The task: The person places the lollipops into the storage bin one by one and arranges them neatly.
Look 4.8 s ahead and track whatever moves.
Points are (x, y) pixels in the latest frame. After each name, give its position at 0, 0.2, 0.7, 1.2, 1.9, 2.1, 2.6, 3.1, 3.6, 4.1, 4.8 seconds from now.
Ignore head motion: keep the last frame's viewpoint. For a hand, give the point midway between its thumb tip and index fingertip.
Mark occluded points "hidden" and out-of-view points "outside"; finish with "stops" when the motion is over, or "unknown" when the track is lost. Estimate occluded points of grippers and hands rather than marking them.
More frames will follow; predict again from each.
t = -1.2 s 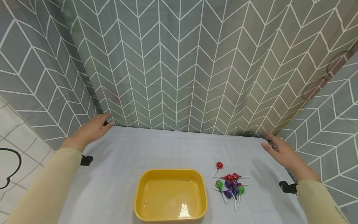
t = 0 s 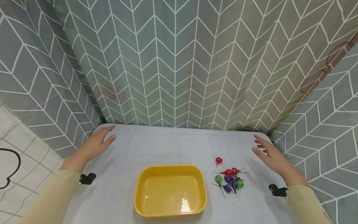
left hand: (111, 133) (112, 135) (114, 142) (115, 150) (124, 162) (127, 166) (136, 174) (140, 176) stops
right hand: (255, 144) (254, 146) (251, 152) (245, 160) (233, 158) (231, 158) (227, 157) (224, 158) (221, 159) (220, 159) (219, 160)

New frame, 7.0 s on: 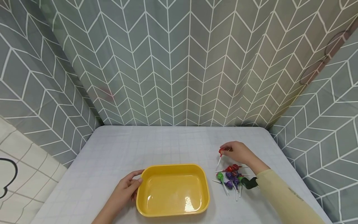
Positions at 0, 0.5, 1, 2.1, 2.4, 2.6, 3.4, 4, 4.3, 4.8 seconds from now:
red lollipop with white stick: (221, 154) (220, 152) (216, 151) (198, 154) (192, 156) (188, 157) (173, 166) (167, 171) (164, 174) (159, 177)
right hand: (221, 152) (219, 150) (215, 149) (196, 154) (190, 156) (185, 157) (171, 166) (164, 172) (161, 174) (156, 178)

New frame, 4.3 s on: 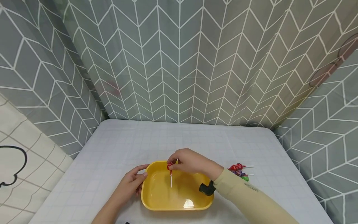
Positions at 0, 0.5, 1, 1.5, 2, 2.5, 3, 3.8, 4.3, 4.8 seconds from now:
red lollipop with white stick: (171, 170) (165, 173) (162, 177) (159, 180) (156, 181) (154, 182) (153, 182) (151, 183) (156, 184) (156, 184)
right hand: (167, 170) (162, 174) (158, 178) (156, 180) (152, 183) (150, 184) (148, 184) (146, 186) (148, 185) (147, 183)

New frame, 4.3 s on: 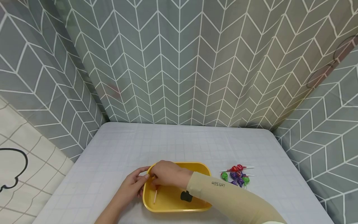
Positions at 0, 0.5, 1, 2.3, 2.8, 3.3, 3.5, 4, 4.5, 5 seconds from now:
right hand: (149, 186) (148, 185) (149, 178) (165, 157) (173, 151) (182, 149) (187, 148) (197, 146) (205, 146) (214, 147)

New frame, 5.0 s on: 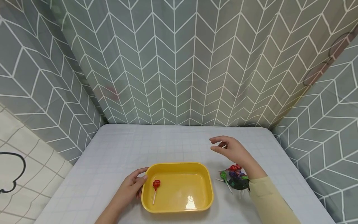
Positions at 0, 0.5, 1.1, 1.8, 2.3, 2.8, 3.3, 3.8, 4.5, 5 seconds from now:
red lollipop with white stick: (239, 166) (239, 166) (239, 166) (239, 166) (239, 166) (239, 166) (239, 165) (239, 165) (244, 161) (246, 161)
right hand: (211, 146) (221, 147) (234, 152) (239, 164) (238, 166) (238, 167) (237, 167) (237, 166) (242, 164) (244, 161)

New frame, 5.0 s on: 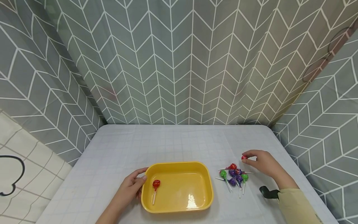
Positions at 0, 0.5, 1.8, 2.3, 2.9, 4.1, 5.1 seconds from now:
red lollipop with white stick: (245, 159) (241, 158) (220, 159) (212, 159) (197, 160) (172, 170) (162, 175)
right hand: (243, 160) (240, 158) (219, 160) (210, 159) (194, 161) (167, 172) (158, 176)

